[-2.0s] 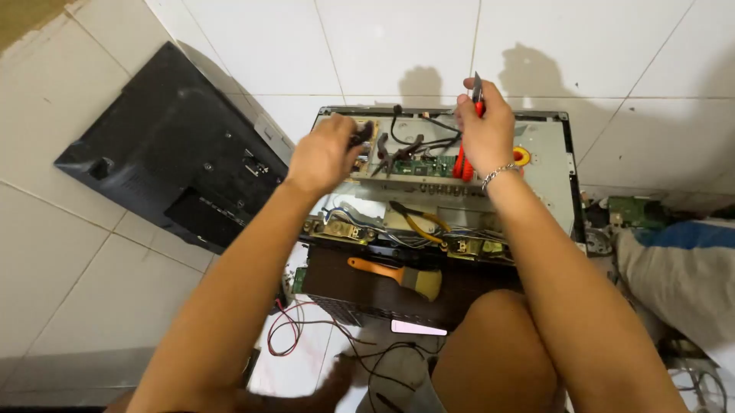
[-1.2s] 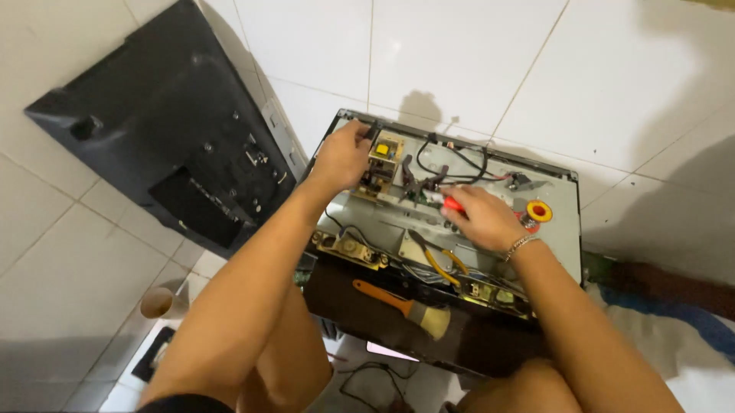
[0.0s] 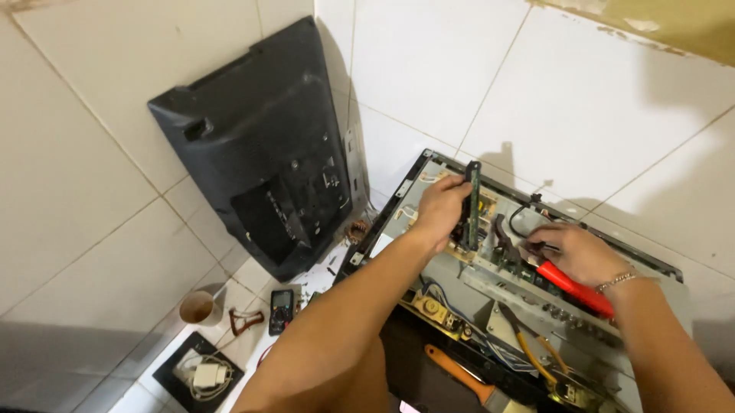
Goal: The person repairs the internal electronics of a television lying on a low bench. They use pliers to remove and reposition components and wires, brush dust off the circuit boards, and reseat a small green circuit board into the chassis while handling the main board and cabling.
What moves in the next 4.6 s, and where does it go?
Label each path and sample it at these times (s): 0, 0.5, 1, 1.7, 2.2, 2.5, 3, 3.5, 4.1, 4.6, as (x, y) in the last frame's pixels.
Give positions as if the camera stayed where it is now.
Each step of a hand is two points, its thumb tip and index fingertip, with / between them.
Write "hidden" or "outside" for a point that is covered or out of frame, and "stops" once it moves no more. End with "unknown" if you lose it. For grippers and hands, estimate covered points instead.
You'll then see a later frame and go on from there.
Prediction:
dark-handled long-nose pliers: (513, 244) (542, 193) (518, 194) (518, 191) (514, 203) (504, 213) (513, 210) (453, 185) (485, 205) (489, 209)
black plastic button strip cover: (469, 201) (467, 194) (465, 188) (465, 178) (472, 182) (470, 184) (452, 202) (443, 210) (428, 194) (436, 194)
narrow green and tan circuit board with cable: (474, 209) (474, 199) (466, 195) (467, 182) (470, 185) (471, 186) (455, 204) (452, 213) (434, 197) (441, 197)
left hand: (467, 188)/(473, 182) (470, 176)/(473, 172) (466, 166)/(472, 167) (467, 167)/(460, 164) (469, 173)/(462, 174) (465, 178)/(457, 180) (463, 172)/(455, 173) (432, 188)/(448, 185) (428, 166)/(435, 170) (448, 165)/(440, 166)
right hand: (551, 257)/(527, 245) (550, 209)/(552, 198) (515, 225)/(519, 219) (546, 216)/(537, 204) (538, 224)/(533, 218) (522, 234)/(522, 227) (518, 227)/(521, 232) (474, 220)/(471, 207) (515, 229)/(508, 216) (513, 226)/(509, 219)

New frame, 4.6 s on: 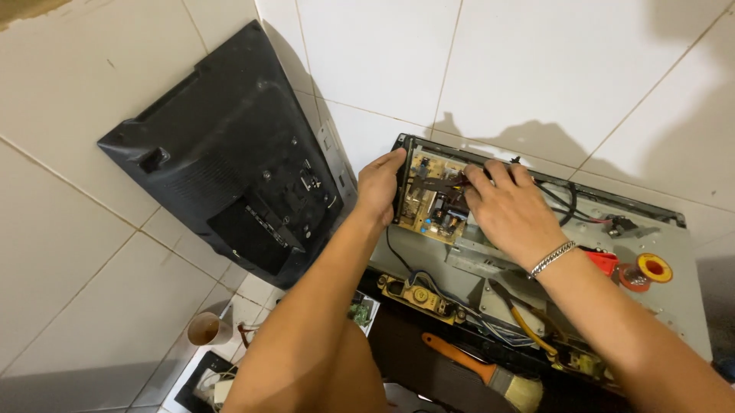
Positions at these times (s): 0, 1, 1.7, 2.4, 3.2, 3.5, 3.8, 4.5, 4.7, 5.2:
dark-handled long-nose pliers: (455, 185) (420, 164) (456, 194) (511, 203) (536, 209) stops
black plastic button strip cover: (401, 178) (405, 189) (398, 178) (436, 151) (405, 148) (343, 182) (335, 161) hidden hidden hidden
narrow green and tan circuit board with cable: (407, 180) (413, 186) (405, 180) (431, 186) (486, 184) (504, 200) (535, 277) (537, 232) (525, 202) (509, 208)
left hand: (405, 146)/(402, 148) (399, 154)/(406, 160) (394, 150)/(405, 154) (437, 148)/(434, 145) (398, 146)/(406, 144) (330, 161)/(341, 167) (334, 160)/(334, 164) (507, 234)/(512, 212) (495, 227)/(496, 223) (479, 229)/(489, 226)
right hand: (479, 198)/(475, 191) (446, 198)/(441, 187) (495, 216)/(488, 201) (504, 209)/(514, 199) (468, 211)/(462, 199) (475, 229)/(469, 214) (484, 279)/(481, 267) (526, 216)/(502, 212) (578, 200)/(571, 194) (617, 265)/(618, 244)

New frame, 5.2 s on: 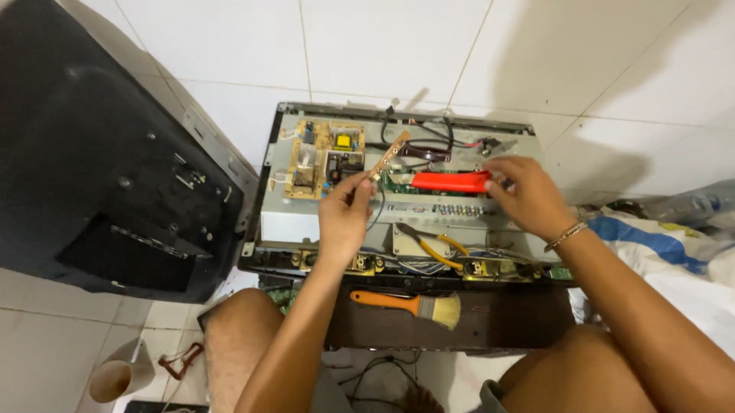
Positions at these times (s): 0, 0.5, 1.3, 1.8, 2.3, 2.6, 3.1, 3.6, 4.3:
narrow green and tan circuit board with cable: (388, 157) (384, 165) (402, 162) (399, 161) (400, 170) (397, 173) (410, 171) (423, 192) (375, 150)
orange-handled paintbrush: (409, 304) (401, 310) (432, 195) (453, 172) (426, 190) (435, 184) (495, 142) (466, 152) (490, 158)
left hand: (366, 185)/(375, 180) (359, 186)/(365, 177) (369, 191)/(372, 177) (367, 188)/(371, 174) (369, 192)/(375, 177) (369, 192)/(374, 179) (369, 192)/(380, 180) (399, 203)/(401, 184) (375, 186)/(376, 184)
right hand: (487, 185)/(484, 167) (409, 325)/(407, 300) (426, 208)/(414, 195) (444, 175)/(446, 165) (422, 205)/(413, 187) (434, 193)/(426, 179) (486, 159)/(472, 139) (442, 185)/(439, 176) (481, 149)/(477, 148)

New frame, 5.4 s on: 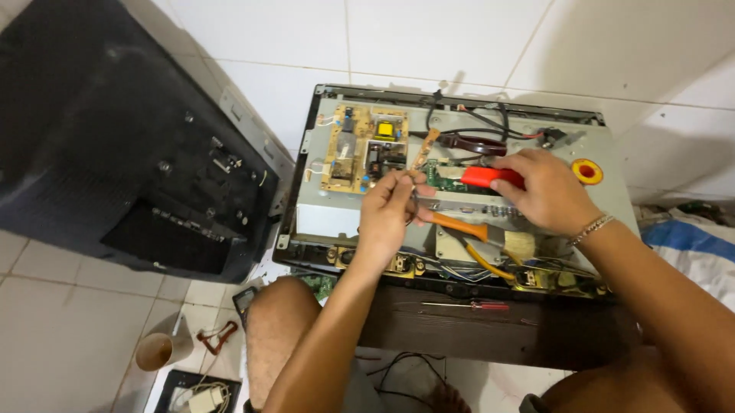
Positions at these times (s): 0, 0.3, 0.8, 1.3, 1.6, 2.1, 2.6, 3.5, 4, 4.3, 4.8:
red utility knife: (490, 177) (508, 152) (465, 195) (465, 194) (475, 180) (497, 169) (534, 175) (572, 147) (565, 151) (564, 158) (573, 158)
narrow green and tan circuit board with cable: (423, 154) (422, 152) (425, 159) (432, 161) (436, 160) (444, 164) (448, 150) (446, 148) stops
left hand: (404, 179)/(420, 179) (406, 179)/(423, 175) (413, 180)/(426, 176) (415, 181)/(431, 177) (423, 184)/(431, 177) (437, 182)/(434, 169) (451, 170)/(440, 147) (451, 165)/(437, 158) stops
right hand: (496, 185)/(495, 168) (523, 165)/(527, 140) (469, 203)/(462, 183) (466, 201)/(459, 182) (471, 191)/(466, 174) (489, 179)/(485, 164) (497, 175)/(495, 152) (485, 120)/(478, 114) (469, 125)/(468, 123) (465, 128)/(466, 127) (470, 128)/(472, 125)

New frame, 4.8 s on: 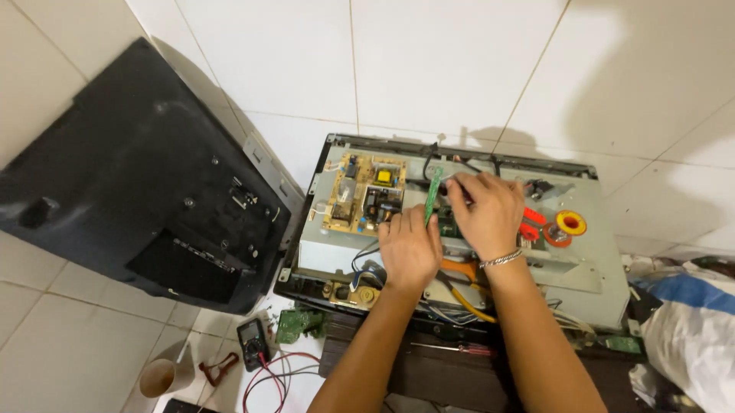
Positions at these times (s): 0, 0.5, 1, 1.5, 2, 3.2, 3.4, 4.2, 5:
narrow green and tan circuit board with cable: (432, 196) (436, 194) (437, 193) (434, 191) (446, 182) stops
left hand: (437, 213)/(425, 208) (441, 210)/(429, 208) (441, 211)/(427, 197) (439, 201)/(426, 206) (449, 199)/(439, 200) (451, 195)/(439, 195) stops

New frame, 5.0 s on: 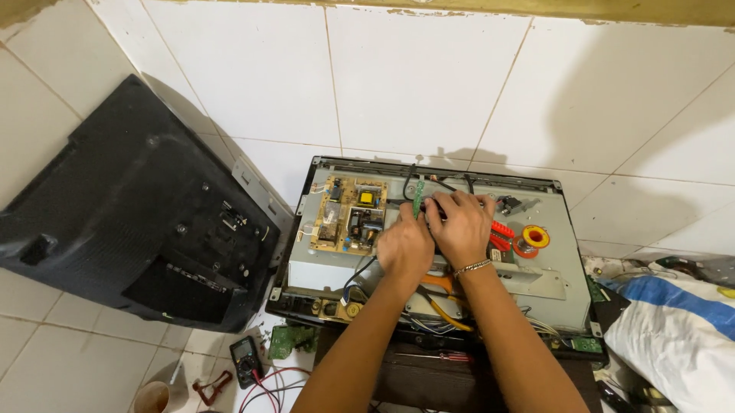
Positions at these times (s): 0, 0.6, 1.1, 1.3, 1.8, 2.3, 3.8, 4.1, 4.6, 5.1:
right hand: (429, 198)/(434, 196) (434, 192)/(439, 190) (434, 193)/(440, 192) (435, 192)/(440, 192) (434, 194)/(438, 194) (432, 194)/(437, 195) (439, 190)/(445, 189) stops

